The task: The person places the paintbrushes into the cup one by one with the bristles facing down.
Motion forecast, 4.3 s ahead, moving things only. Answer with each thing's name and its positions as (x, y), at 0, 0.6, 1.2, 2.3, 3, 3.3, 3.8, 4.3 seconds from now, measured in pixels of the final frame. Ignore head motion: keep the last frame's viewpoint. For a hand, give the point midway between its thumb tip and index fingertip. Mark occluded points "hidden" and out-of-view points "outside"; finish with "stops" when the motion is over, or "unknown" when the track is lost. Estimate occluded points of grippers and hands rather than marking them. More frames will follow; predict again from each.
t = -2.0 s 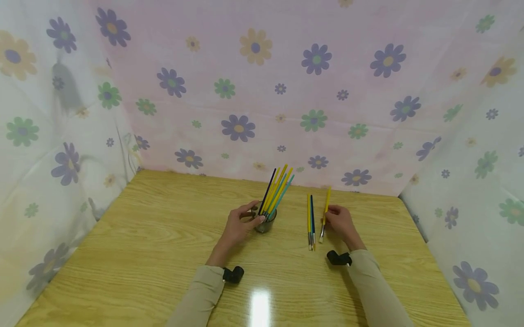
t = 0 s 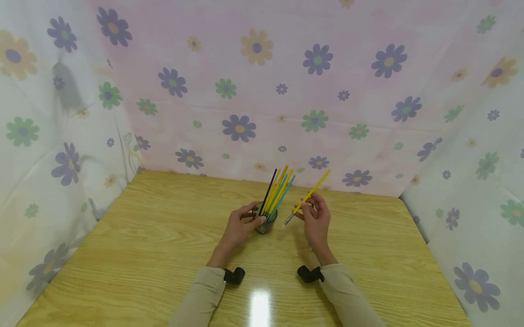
yellow paintbrush: (308, 197) (303, 191) (291, 192) (285, 195) stops
right hand: (299, 198) (294, 193) (282, 195) (287, 204) (311, 212) (311, 213) stops

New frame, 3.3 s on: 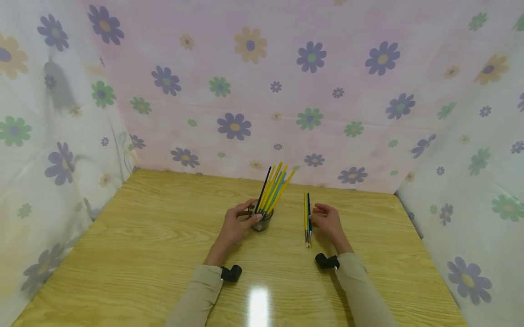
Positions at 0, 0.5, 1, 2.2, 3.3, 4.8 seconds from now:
dark blue paintbrush: (309, 218) (310, 218) (314, 218) (318, 214) (304, 202) (281, 195)
right hand: (307, 210) (305, 213) (309, 214) (310, 210) (297, 202) (273, 199)

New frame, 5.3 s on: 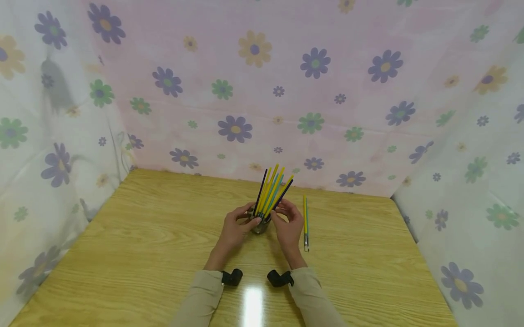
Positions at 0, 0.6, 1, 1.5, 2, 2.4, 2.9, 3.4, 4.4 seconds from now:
teal paintbrush: (307, 224) (307, 224) (307, 224) (307, 224) (312, 224) (313, 223) (317, 224) (318, 221) (305, 211)
right hand: (270, 205) (291, 215) (304, 217) (305, 217) (306, 219) (306, 221) (309, 219) (312, 216) (298, 208)

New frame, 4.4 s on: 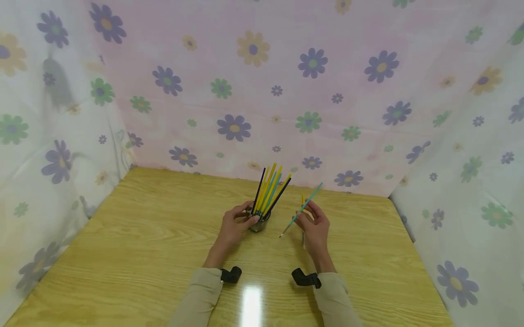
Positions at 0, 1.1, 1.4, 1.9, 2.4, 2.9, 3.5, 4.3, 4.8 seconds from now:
teal paintbrush: (302, 209) (282, 196) (279, 197) stops
yellow paintbrush: (303, 221) (303, 221) (303, 221) (303, 221) (303, 221) (303, 221) (313, 219) (320, 222) (319, 222)
right hand: (296, 207) (273, 199) (269, 200) (276, 203) (301, 209) stops

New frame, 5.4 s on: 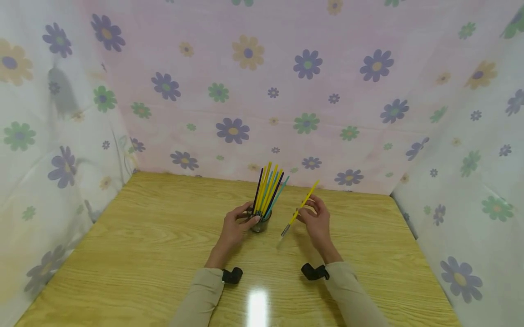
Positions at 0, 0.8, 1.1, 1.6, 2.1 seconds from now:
yellow paintbrush: (299, 213) (288, 191) (282, 193) (277, 196) (275, 197)
right hand: (297, 202) (285, 189) (277, 193) (271, 197) (270, 198)

